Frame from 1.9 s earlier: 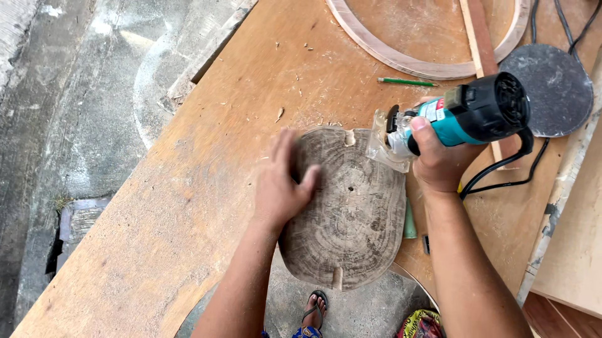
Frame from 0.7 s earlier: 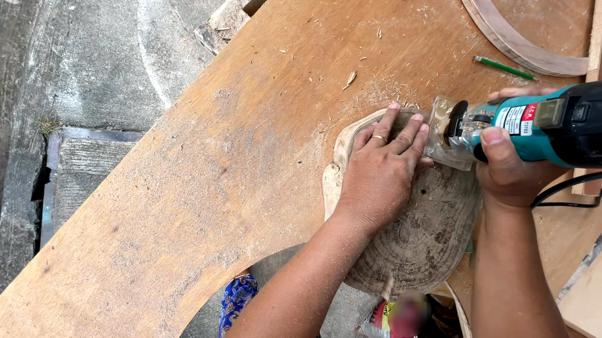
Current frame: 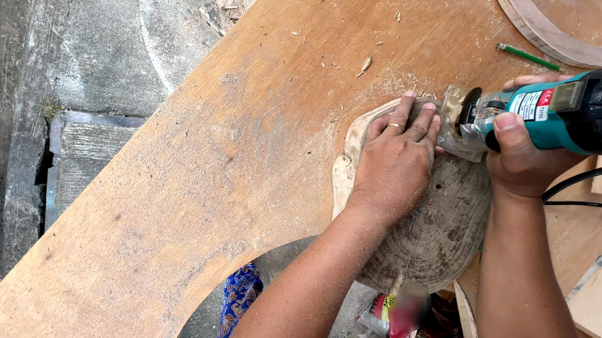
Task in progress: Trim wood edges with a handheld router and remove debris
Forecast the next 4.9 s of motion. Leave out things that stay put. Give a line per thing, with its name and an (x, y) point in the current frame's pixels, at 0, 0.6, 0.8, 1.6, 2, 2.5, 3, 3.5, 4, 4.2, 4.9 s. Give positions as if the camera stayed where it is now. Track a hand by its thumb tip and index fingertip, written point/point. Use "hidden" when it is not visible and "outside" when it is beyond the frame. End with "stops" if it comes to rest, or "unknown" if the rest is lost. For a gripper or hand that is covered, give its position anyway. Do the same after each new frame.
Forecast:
teal and black handheld router: (536, 116) (520, 116) (510, 120) (516, 107) (518, 108) (504, 115) (500, 118) (510, 110) (518, 121) (533, 122) (544, 120)
round gray tree-trunk slab: (416, 195) (407, 197) (403, 200) (401, 199) (399, 200) (394, 197) (390, 196) (391, 196) (390, 197) (389, 200) (395, 202)
left hand: (439, 153)/(438, 121) (426, 139)/(428, 120) (423, 140)/(425, 125) (424, 133)/(424, 118) (420, 136)/(423, 121) (417, 136)/(418, 121) (418, 137)/(419, 125) (415, 134)/(418, 126) (415, 138)/(417, 124) (416, 136)/(419, 118) (433, 150)/(419, 127)
right hand: (505, 111)/(554, 81) (503, 113)/(546, 84) (495, 117)/(517, 89) (502, 105)/(529, 84) (501, 106)/(535, 82) (502, 115)/(515, 85) (498, 119)/(509, 94) (503, 106)/(531, 85) (496, 119)/(539, 92) (496, 119)/(547, 90) (490, 112)/(546, 86)

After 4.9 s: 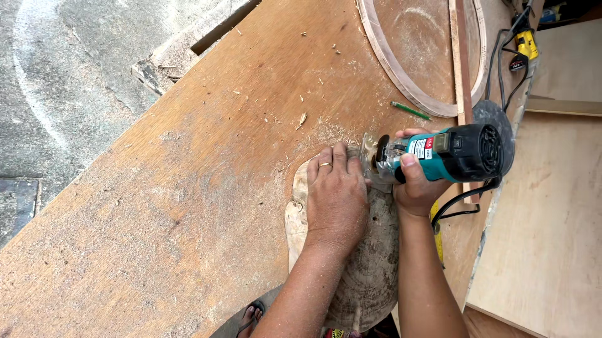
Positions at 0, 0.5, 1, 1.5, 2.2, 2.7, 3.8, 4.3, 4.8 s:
teal and black handheld router: (439, 156) (440, 148) (442, 156) (440, 161) (442, 151) (441, 150) (438, 148) (491, 132) (528, 168)
round gray tree-trunk slab: (346, 235) (345, 237) (345, 238) (341, 236) (339, 234) (339, 234) (344, 237) (359, 241) (360, 241)
left hand: (368, 184)/(354, 166) (370, 176)/(354, 163) (364, 178)/(354, 160) (354, 172)/(353, 158) (352, 168)/(351, 159) (353, 169)/(349, 149) (364, 175)/(351, 154) (363, 184)/(350, 154) (385, 197)/(373, 173)
right hand: (405, 152)/(435, 132) (408, 144)/(448, 123) (411, 153)/(441, 133) (411, 161)/(434, 141) (415, 151)/(442, 131) (413, 150)/(444, 127) (412, 144)/(453, 126) (469, 124)/(486, 110) (495, 153)/(553, 146)

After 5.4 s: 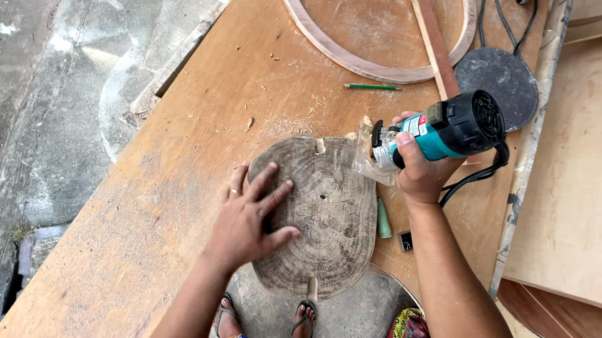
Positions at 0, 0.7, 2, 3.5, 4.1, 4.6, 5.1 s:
teal and black handheld router: (436, 133) (376, 136) (342, 144) (353, 130) stops
round gray tree-trunk slab: (314, 216) (308, 225) (305, 224) (304, 225) (309, 226) stops
left hand: (299, 236)/(290, 182) (315, 212)/(289, 186) (308, 175)/(295, 157) (295, 166)/(298, 163) (309, 171)/(300, 164) (311, 171)/(299, 164) (313, 165)/(304, 163)
right hand: (400, 131)/(446, 106) (352, 138)/(381, 109) (337, 141)/(349, 120) (339, 131)/(360, 105) (332, 135)/(354, 113) (330, 135)/(351, 111) (334, 134)/(358, 111)

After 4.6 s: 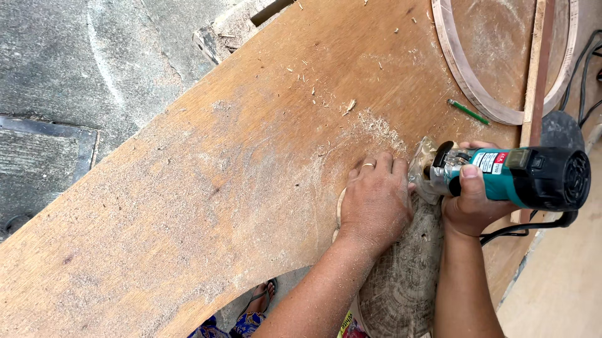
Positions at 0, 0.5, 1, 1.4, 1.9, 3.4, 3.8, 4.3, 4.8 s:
teal and black handheld router: (506, 175) (504, 172) (506, 177) (508, 174) (505, 166) outside (591, 227) (581, 235) (574, 265)
round gray tree-trunk slab: (393, 252) (393, 249) (394, 250) (394, 251) (394, 250) (389, 224) (381, 208) (375, 192) (377, 162)
left hand: (412, 188)/(399, 175) (419, 184)/(403, 174) (420, 186)/(404, 171) (417, 185)/(403, 170) (414, 176)/(399, 166) (363, 312)/(402, 285) (360, 219)/(313, 178) (381, 198)/(374, 142) (373, 138)/(352, 88)
right hand: (472, 165)/(513, 149) (472, 164)/(517, 152) (473, 167)/(515, 157) (473, 163)/(504, 150) (474, 155)/(531, 145) (588, 224)/outside (559, 211)/outside (552, 222)/(601, 211) (536, 255)/(575, 237)

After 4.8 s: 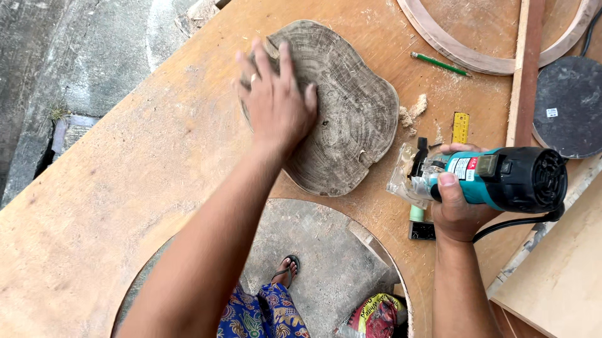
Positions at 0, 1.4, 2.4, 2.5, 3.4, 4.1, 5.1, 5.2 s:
teal and black handheld router: (484, 178) (399, 157) (409, 158) stops
round gray tree-trunk slab: (320, 109) (310, 115) (313, 98) stops
left hand: (313, 87)/(283, 43) (320, 109)/(313, 93) (355, 172)/(339, 109) (354, 172)/(339, 110) (352, 169)/(338, 108) (353, 171)/(338, 108) stops
right hand: (448, 172)/(487, 152) (391, 149)/(417, 137) (388, 151)/(418, 138) stops

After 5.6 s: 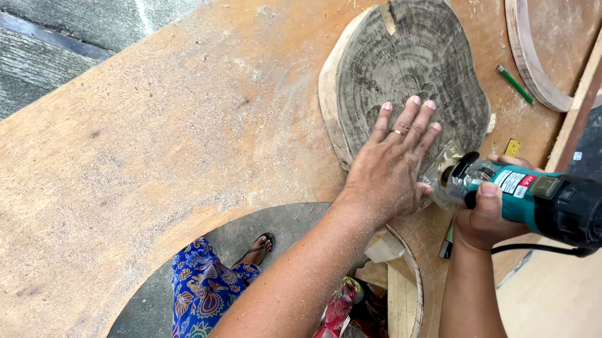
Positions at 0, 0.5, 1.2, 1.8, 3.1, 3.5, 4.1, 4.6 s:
right hand: (491, 184)/(522, 171) (494, 190)/(537, 177) (493, 190)/(535, 177) (490, 183)/(522, 168) (489, 182)/(529, 165) (489, 183)/(528, 164) (491, 184)/(531, 168) (489, 180)/(522, 165)

